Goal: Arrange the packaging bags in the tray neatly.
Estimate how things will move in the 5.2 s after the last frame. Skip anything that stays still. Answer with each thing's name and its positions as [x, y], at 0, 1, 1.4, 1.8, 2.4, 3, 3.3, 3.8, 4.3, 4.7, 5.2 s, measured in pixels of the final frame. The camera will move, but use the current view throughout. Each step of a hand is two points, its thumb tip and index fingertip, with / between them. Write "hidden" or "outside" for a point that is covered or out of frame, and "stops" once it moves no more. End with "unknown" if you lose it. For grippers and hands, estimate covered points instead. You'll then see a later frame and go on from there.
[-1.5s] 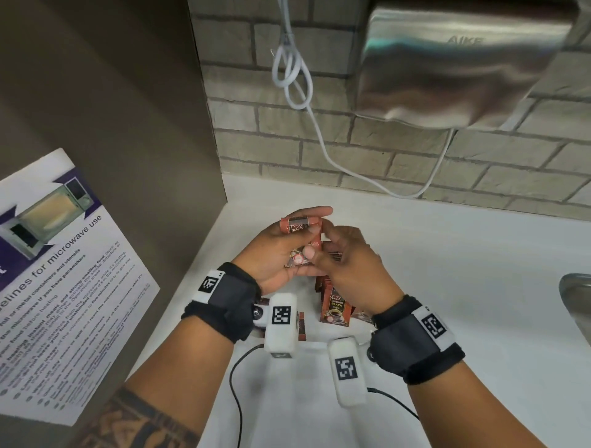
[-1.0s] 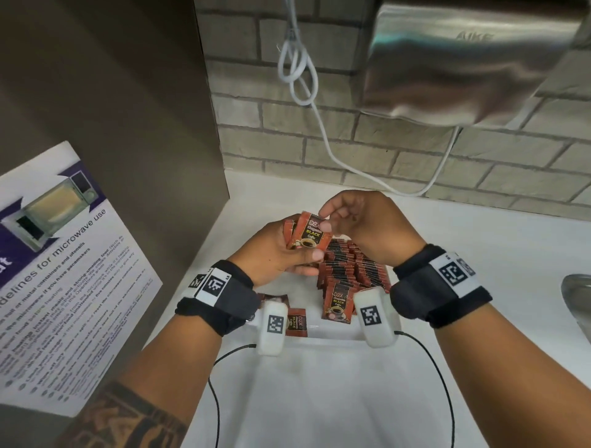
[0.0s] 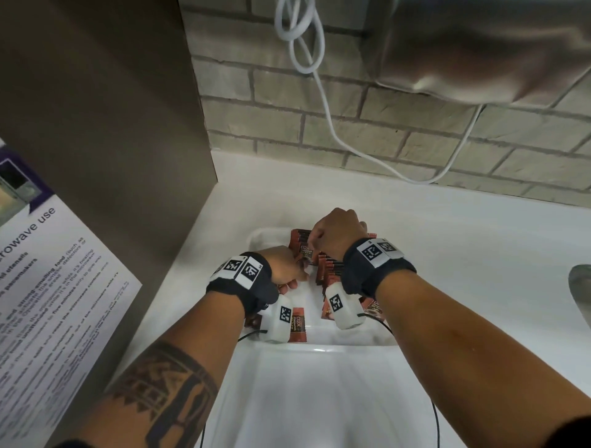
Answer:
small stack of orange coffee sachets: hidden [289, 228] [270, 229] hidden hidden hidden [290, 228] [273, 239] hidden hidden hidden
orange and black coffee sachet: hidden hidden [299, 234] [302, 246] [305, 248] hidden hidden hidden hidden hidden hidden
orange and black coffee sachet: hidden hidden hidden hidden hidden hidden hidden [307, 222] [302, 249] stops
left hand: [306, 275]/[301, 274] [309, 245]/[307, 241] [298, 244]/[285, 246] [302, 278]/[292, 278] [307, 278]/[299, 280] [301, 279]/[298, 278] [309, 248]/[310, 241] [282, 257]/[278, 258] [298, 282]/[290, 285] [307, 284]/[299, 287] [309, 282]/[303, 284]
right hand: [314, 242]/[309, 249] [307, 232]/[309, 228] [312, 229]/[312, 231] [322, 237]/[312, 248] [319, 240]/[312, 244] [323, 232]/[315, 237] [304, 233]/[305, 226] [323, 211]/[320, 215] [321, 238]/[316, 247] [318, 243]/[312, 253] [322, 242]/[317, 251]

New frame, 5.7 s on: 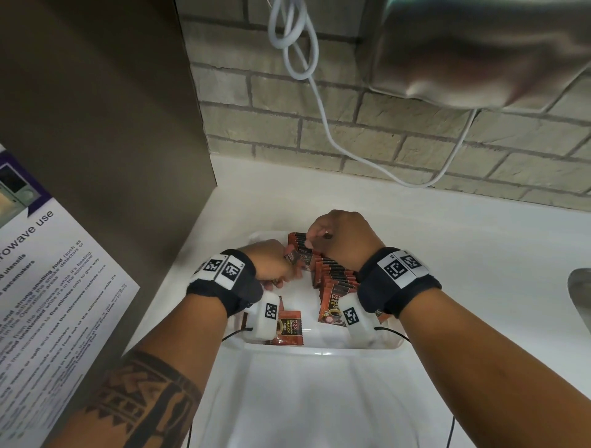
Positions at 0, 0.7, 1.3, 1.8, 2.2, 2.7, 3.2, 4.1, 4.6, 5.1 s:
small stack of orange coffee sachets: [293, 253] [267, 248] hidden hidden hidden hidden [296, 259] [298, 257] hidden hidden
left hand: [298, 277]/[297, 276] [285, 269]/[271, 267] [308, 285]/[296, 286] [307, 288]/[299, 290] [307, 289]/[301, 289] [308, 288]/[302, 287] [296, 283]/[301, 279] [290, 284]/[274, 291] [307, 284]/[309, 279] [305, 286]/[305, 288]
right hand: [311, 241]/[308, 242] [315, 243]/[309, 251] [318, 246]/[311, 253] [317, 249]/[309, 254] [319, 250]/[310, 254] [317, 252]/[309, 253] [307, 246]/[307, 248] [319, 244]/[308, 254] [316, 247]/[310, 256] [315, 247]/[311, 254]

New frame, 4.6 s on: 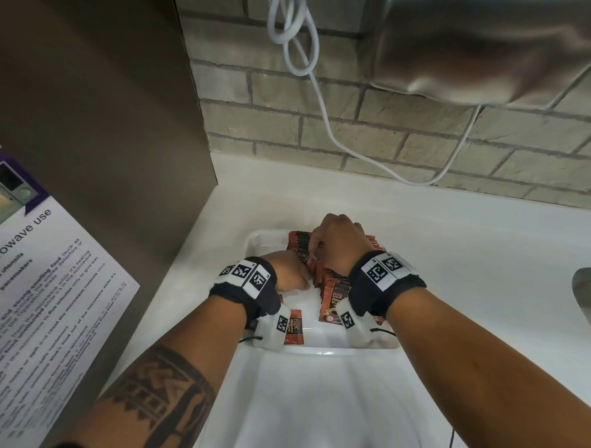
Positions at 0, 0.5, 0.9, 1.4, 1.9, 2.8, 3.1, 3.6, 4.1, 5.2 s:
bunch of orange coffee sachets: [294, 327] [294, 327] [294, 327] [294, 327] [294, 327] [287, 331] [292, 328] [307, 295] [308, 283] [319, 263]
left hand: [308, 283]/[309, 278] [305, 284]/[306, 286] [303, 283]/[304, 286] [306, 280]/[314, 280] [308, 281]/[314, 283] [279, 322]/[275, 294] [278, 318]/[273, 298] [302, 286]/[302, 276] [301, 275]/[300, 256] [299, 266]/[291, 249]
right hand: [317, 246]/[310, 254] [315, 245]/[312, 253] [311, 249]/[305, 250] [322, 244]/[314, 250] [325, 246]/[315, 253] [299, 337]/[302, 331] [303, 336]/[307, 338] [315, 281]/[326, 281] [353, 261]/[358, 256] [325, 251]/[334, 231]

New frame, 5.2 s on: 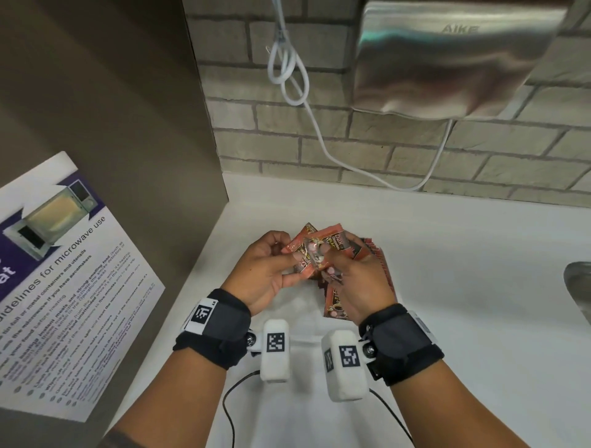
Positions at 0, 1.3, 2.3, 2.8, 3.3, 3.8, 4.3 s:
bunch of orange coffee sachets: [316, 249] [324, 267] [295, 231] [267, 247] hidden hidden hidden
orange and black coffee sachet: hidden hidden hidden [303, 249] [302, 262] [305, 264] [308, 260]
left hand: [302, 260]/[294, 245] [327, 296]/[344, 237] [313, 237]/[313, 228] [296, 257]/[278, 252] [306, 291]/[293, 297] [312, 287]/[305, 288] [314, 288]/[310, 287]
right hand: [323, 246]/[330, 230] [313, 262]/[301, 257] [314, 225]/[312, 221] [314, 235]/[308, 242] [312, 256]/[305, 264] [315, 258]/[305, 257] [320, 247]/[310, 247]

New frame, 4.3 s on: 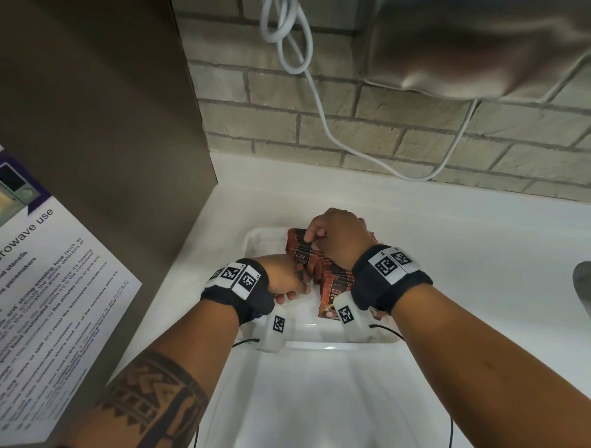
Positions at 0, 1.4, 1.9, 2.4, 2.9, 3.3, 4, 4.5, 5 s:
bunch of orange coffee sachets: hidden hidden hidden [297, 260] [294, 245] [297, 249] hidden hidden hidden
left hand: [309, 288]/[305, 284] [310, 291]/[303, 287] [311, 290]/[306, 287] [294, 284]/[300, 280] [301, 269]/[308, 256] [299, 279]/[281, 280] [305, 291]/[302, 288] [309, 292]/[300, 295] [305, 287]/[298, 293]
right hand: [317, 243]/[306, 242] [316, 253]/[309, 264] [311, 255]/[304, 256] [302, 249]/[303, 251] [300, 235]/[302, 233] [309, 235]/[310, 237] [316, 258]/[311, 270] [309, 264]/[308, 261] [357, 229]/[351, 232]

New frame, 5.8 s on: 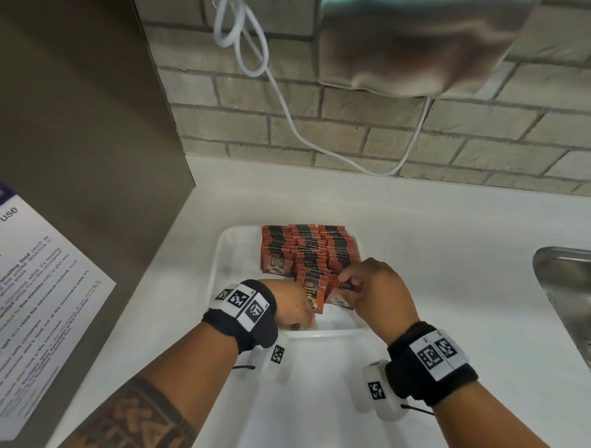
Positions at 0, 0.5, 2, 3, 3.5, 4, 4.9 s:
left hand: [313, 321]/[307, 325] [318, 311]/[313, 299] [326, 315]/[327, 318] [339, 319]/[334, 318] [342, 317]/[342, 317] [331, 314]/[333, 319] [300, 307]/[303, 313]
right hand: [340, 296]/[341, 284] [329, 286]/[325, 281] [354, 295]/[356, 281] [356, 301]/[357, 282] [354, 301]/[354, 280] [353, 297]/[362, 270] [320, 312]/[309, 310]

